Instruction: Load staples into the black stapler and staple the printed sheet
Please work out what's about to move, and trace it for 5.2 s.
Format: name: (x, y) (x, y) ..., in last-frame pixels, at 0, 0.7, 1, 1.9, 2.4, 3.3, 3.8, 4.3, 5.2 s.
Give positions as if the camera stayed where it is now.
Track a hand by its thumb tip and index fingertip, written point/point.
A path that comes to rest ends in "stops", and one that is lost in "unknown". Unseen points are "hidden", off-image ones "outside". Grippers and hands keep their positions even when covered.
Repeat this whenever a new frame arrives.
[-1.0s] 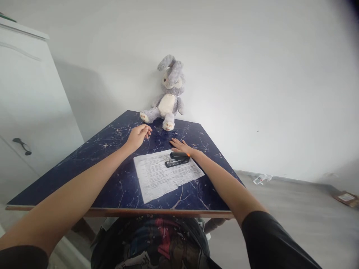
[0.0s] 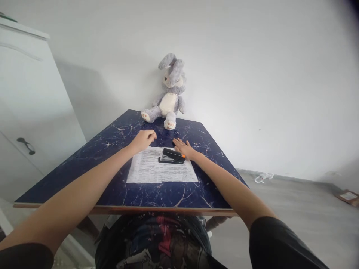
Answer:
black stapler: (172, 157) (179, 157) (203, 142) (199, 154) (191, 154) (176, 154) (176, 155) (173, 154) (173, 152)
printed paper sheet: (162, 167) (172, 168) (170, 161) (162, 158) (163, 160) (166, 162) stops
left hand: (155, 135)/(156, 140) (163, 151)/(164, 150) (160, 146)/(160, 145) (157, 144)/(157, 142) (157, 145)/(158, 143) (164, 140)/(168, 143) (164, 137)/(167, 145) (160, 134)/(163, 141) (162, 136)/(162, 134)
right hand: (174, 147)/(171, 141) (178, 164)/(174, 155) (200, 142)/(199, 138) (201, 132)/(194, 135) (184, 147)/(182, 141) (175, 156)/(177, 153) (186, 159)/(178, 154) (177, 157)/(170, 152) (174, 155)/(174, 149)

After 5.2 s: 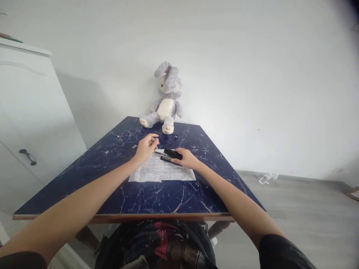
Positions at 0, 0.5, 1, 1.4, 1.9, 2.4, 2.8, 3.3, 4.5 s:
black stapler: (172, 156) (175, 157) (172, 157) (172, 157) (173, 157) (172, 157) (171, 157) (170, 157) (201, 158)
printed paper sheet: (163, 167) (163, 167) (163, 167) (163, 167) (163, 167) (163, 167) (163, 167) (163, 167) (192, 169)
strip of staples: (135, 146) (135, 146) (143, 147) (150, 148) (159, 149) (160, 152) (160, 152) hidden hidden
strip of staples: (155, 137) (168, 153) (198, 148) (196, 149) hidden hidden hidden hidden hidden
left hand: (159, 142)/(160, 139) (171, 158)/(169, 152) unknown
right hand: (172, 160)/(172, 154) (173, 156)/(171, 156) (201, 148)/(199, 148) (200, 147)/(197, 145) (177, 153)/(173, 150) (174, 160)/(170, 151) (174, 160)/(170, 151) (174, 160)/(169, 149) (202, 148)/(198, 146)

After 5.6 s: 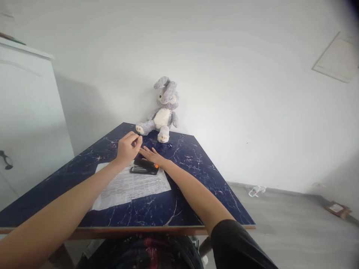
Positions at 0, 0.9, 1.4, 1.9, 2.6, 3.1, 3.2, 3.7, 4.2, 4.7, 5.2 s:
black stapler: (145, 167) (175, 166) (191, 163) (189, 164) (192, 164) (194, 154) (185, 158) (170, 167) (170, 168) (165, 159) (172, 162)
printed paper sheet: (131, 184) (162, 177) stops
left hand: (141, 136)/(138, 145) (151, 160)/(154, 161) (145, 155)/(149, 155) (147, 156)/(151, 156) (148, 160)/(153, 158) (160, 172)/(164, 164) (160, 171)/(164, 165) (156, 153)/(159, 158) (156, 150)/(158, 159) (156, 147)/(159, 155) (150, 153)/(149, 155)
right hand: (142, 160)/(137, 152) (173, 167)/(176, 164) (190, 166)/(189, 164) (181, 154)/(179, 159) (192, 169)/(190, 166) (193, 157)/(193, 155) (184, 161)/(185, 158) (181, 169)/(174, 169) (173, 173)/(172, 168) (174, 162)/(166, 160) (171, 165)/(175, 163)

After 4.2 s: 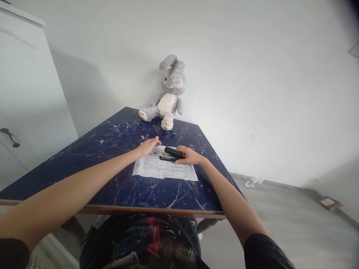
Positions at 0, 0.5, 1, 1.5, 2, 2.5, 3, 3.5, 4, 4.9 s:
black stapler: (173, 155) (168, 146) (176, 149) (174, 153) stops
left hand: (160, 136)/(162, 145) (160, 134)/(163, 141) (154, 139)/(153, 142) (150, 154)/(150, 150) (164, 146)/(162, 143) (174, 149)/(171, 147) (143, 139)/(145, 136) (143, 140)/(144, 138) (147, 138)/(149, 138) (142, 140)/(145, 141)
right hand: (176, 160)/(176, 155) (178, 150)/(170, 146) (174, 152)/(179, 150) (174, 157)/(176, 154) (173, 151)/(174, 140) (172, 153)/(167, 152) (199, 145)/(199, 146) (194, 145)/(193, 144) (172, 154)/(171, 145) (172, 155)/(170, 148)

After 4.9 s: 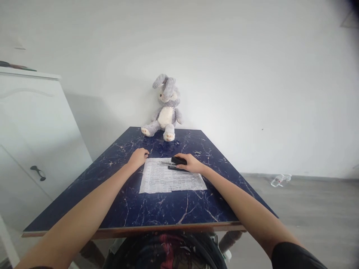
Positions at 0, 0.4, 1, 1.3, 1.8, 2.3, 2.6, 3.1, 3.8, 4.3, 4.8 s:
left hand: (147, 155)/(150, 156) (154, 149)/(157, 148) (166, 163)/(164, 162) (165, 165)/(165, 164) (168, 165)/(166, 163) (167, 163)/(167, 162) (167, 161)/(166, 160) (168, 164)/(168, 164) (168, 163)/(168, 166) (159, 150)/(159, 148) (161, 152)/(160, 149)

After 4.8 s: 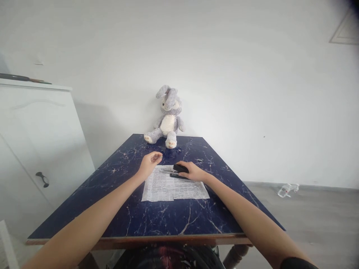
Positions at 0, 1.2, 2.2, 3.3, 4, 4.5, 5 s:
black stapler: (179, 171) (180, 171) (176, 173) (193, 175) (151, 177) (179, 177) (181, 177)
printed paper sheet: (174, 185) (174, 185) (174, 185) (188, 183) (144, 189) (173, 186) (175, 186)
left hand: (163, 159)/(162, 156) (169, 172)/(171, 170) (169, 174)/(172, 170) (154, 151)/(157, 156) (142, 145)/(146, 149) (164, 165)/(166, 166) (168, 170)/(169, 168)
right hand: (179, 174)/(174, 166) (179, 174)/(174, 166) (175, 176)/(172, 169) (188, 166)/(187, 161) (151, 168)/(147, 160) (179, 169)/(175, 162) (181, 166)/(177, 162)

